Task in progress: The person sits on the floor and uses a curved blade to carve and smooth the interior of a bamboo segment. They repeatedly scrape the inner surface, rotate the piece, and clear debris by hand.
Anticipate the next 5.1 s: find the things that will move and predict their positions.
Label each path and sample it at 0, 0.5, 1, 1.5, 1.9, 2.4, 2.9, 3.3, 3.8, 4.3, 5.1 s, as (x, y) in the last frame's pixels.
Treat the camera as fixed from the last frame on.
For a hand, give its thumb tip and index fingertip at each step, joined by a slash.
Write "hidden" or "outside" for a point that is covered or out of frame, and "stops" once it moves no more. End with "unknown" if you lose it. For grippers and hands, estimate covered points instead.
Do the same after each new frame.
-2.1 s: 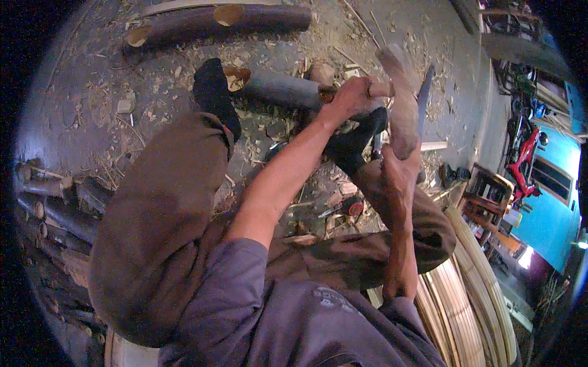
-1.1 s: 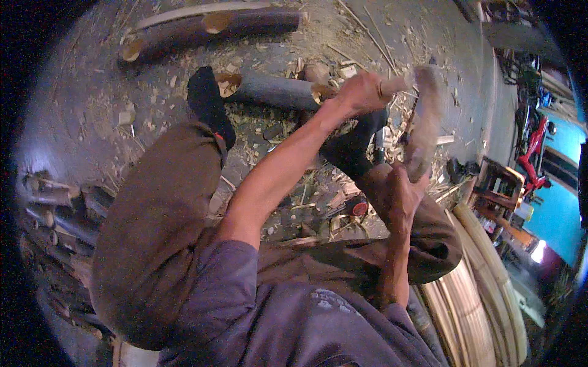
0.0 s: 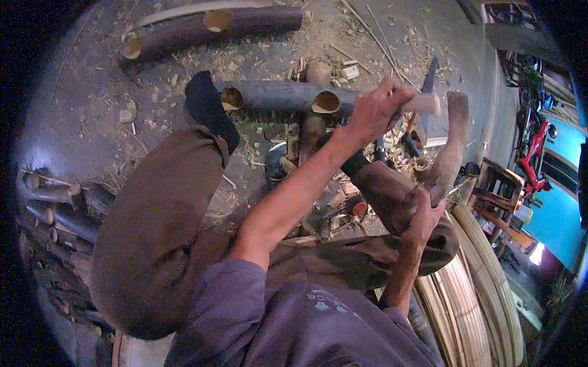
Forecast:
wooden club mallet: (452, 151) (434, 125) (481, 127) (494, 153) (420, 151) (390, 154) (396, 150) (402, 149) (424, 94) (381, 113) (385, 111)
wooden-handled chisel: (409, 103) (384, 113) (373, 100) (367, 109) (369, 119) (361, 136) (319, 65) (323, 65) (331, 72) (312, 97) (309, 93)
left hand: (400, 109)/(406, 86) (381, 120)/(380, 105) (378, 108)/(370, 91) (371, 115)/(361, 99) (368, 122)/(363, 108) (364, 127)/(357, 125) (349, 73)/(339, 80) (347, 78)/(337, 80) (348, 86)/(352, 80) (336, 108)/(335, 99) (326, 104)/(326, 101)
right hand: (421, 187)/(433, 182) (412, 169)/(422, 167) (443, 165)/(454, 162) (411, 155)/(429, 141) (388, 183)/(412, 168) (365, 191)/(391, 178) (361, 186)/(389, 172) (365, 182)/(397, 168) (383, 134)/(421, 108) (356, 171)/(396, 144) (357, 168)/(399, 145)

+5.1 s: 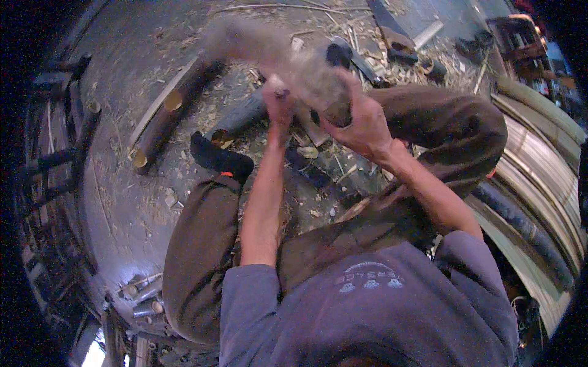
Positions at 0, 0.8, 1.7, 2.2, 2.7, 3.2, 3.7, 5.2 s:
dark grey bamboo segment: (253, 108) (253, 108) (253, 108) (253, 108) (276, 92) (273, 90) (277, 85) (283, 81)
wooden club mallet: (285, 62) (343, 90) (387, 67) (389, 58) (375, 59) stops
wooden-handled chisel: (278, 90) (326, 92) (344, 90) (333, 168) stops
curved blade knife: (305, 167) (305, 167) (305, 167) (305, 167) (302, 162) (315, 124) (297, 113) (311, 99)
left hand: (293, 87)/(292, 86) (337, 95)/(330, 89) (339, 94)/(337, 86) (306, 104)/(295, 83) (275, 112)/(264, 85) (276, 113)/(260, 90) (278, 94)/(262, 86) (296, 81)/(262, 83)
right hand: (329, 117)/(342, 70) (366, 133)/(389, 102) (386, 108)/(397, 92) (388, 70)/(394, 66) (314, 189)/(296, 169) (321, 149)/(323, 140) (292, 108)/(291, 112) (303, 89)/(310, 106)

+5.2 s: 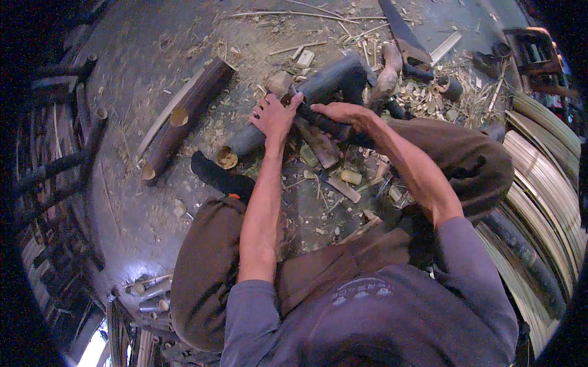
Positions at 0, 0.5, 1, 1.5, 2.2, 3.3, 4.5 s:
dark grey bamboo segment: (287, 108) (280, 109) (281, 111) (282, 109) (281, 110) (283, 109) (256, 68)
curved blade knife: (319, 118) (312, 105) (316, 115) (288, 161) (322, 99) (312, 97) (314, 196)
left hand: (303, 97)/(268, 97) (285, 125)/(272, 101) (281, 129)/(264, 105) (291, 125)/(264, 101) (285, 130)/(264, 103) (279, 129)/(265, 102) (268, 90)/(238, 65)
right hand: (311, 107)/(318, 124) (300, 115)/(303, 111) (300, 121)/(303, 124) (285, 139)/(283, 143) (325, 112)/(339, 91) (323, 104)/(327, 90) (299, 154)/(302, 146)

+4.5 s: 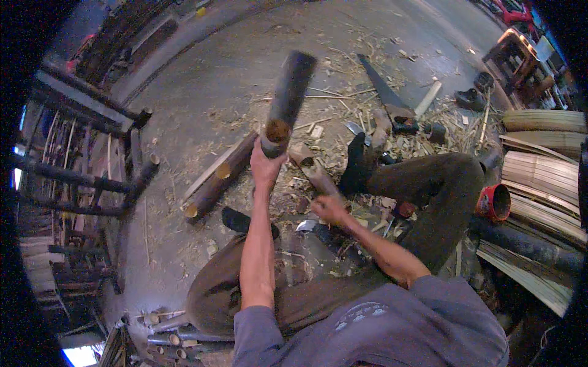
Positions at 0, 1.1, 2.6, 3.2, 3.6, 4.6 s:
dark grey bamboo segment: (276, 139) (247, 152) (267, 142) (286, 140) (291, 137) (264, 160)
left hand: (284, 155)/(264, 137) (226, 157)/(250, 135) (287, 150)/(262, 141) (304, 151)/(265, 142) (298, 148)/(273, 146) (266, 159)/(271, 155)
right hand: (312, 208)/(315, 203) (328, 122)/(325, 115) (332, 177)/(325, 180) (345, 168)/(337, 174) (338, 180)/(333, 190) (337, 171)/(326, 186)

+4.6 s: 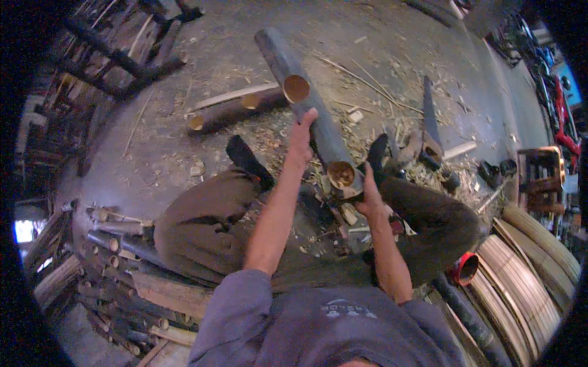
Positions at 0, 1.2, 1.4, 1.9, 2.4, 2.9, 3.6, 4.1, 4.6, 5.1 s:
dark grey bamboo segment: (311, 112) (296, 144) (294, 141) (291, 148) (297, 149) (285, 154) (295, 148) stops
brown bamboo segment: (243, 107) (243, 107) (243, 107) (243, 107) (251, 116) (256, 113) (245, 64) (249, 120) (254, 116) (263, 117)
left hand: (316, 113)/(318, 112) (292, 134)/(290, 138) (293, 136)/(292, 135) (298, 108)/(292, 106) (247, 129)/(243, 103) (255, 120)/(258, 100) (255, 56)/(235, 49) (252, 114)/(237, 121) (257, 127)/(257, 102) (266, 130)/(264, 104)
right hand: (367, 162)/(347, 169) (364, 136)/(360, 139) (363, 132)/(359, 136) (359, 129)/(357, 133) stops

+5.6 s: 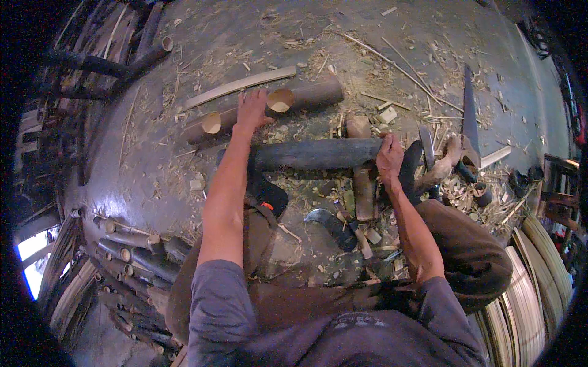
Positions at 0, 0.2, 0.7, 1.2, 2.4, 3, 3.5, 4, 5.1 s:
dark grey bamboo segment: (308, 154) (313, 155) (311, 150) (315, 144) (325, 150) (327, 154) (332, 169) (323, 160) (323, 146)
left hand: (269, 122)/(265, 90) (267, 120)/(261, 89) (319, 156)/(320, 125) (325, 155)/(331, 128) (341, 169)/(344, 136) (349, 153)/(352, 134) (417, 197)/(422, 176) (355, 153)/(353, 133) (347, 141)/(347, 132)
right hand: (389, 135)/(384, 135) (388, 135)/(382, 135) (383, 133)/(378, 133) (401, 142)/(401, 137) (354, 198)/(371, 179) (356, 195)/(373, 177) (364, 201)/(378, 185) (358, 196)/(374, 180) (355, 191)/(369, 174)

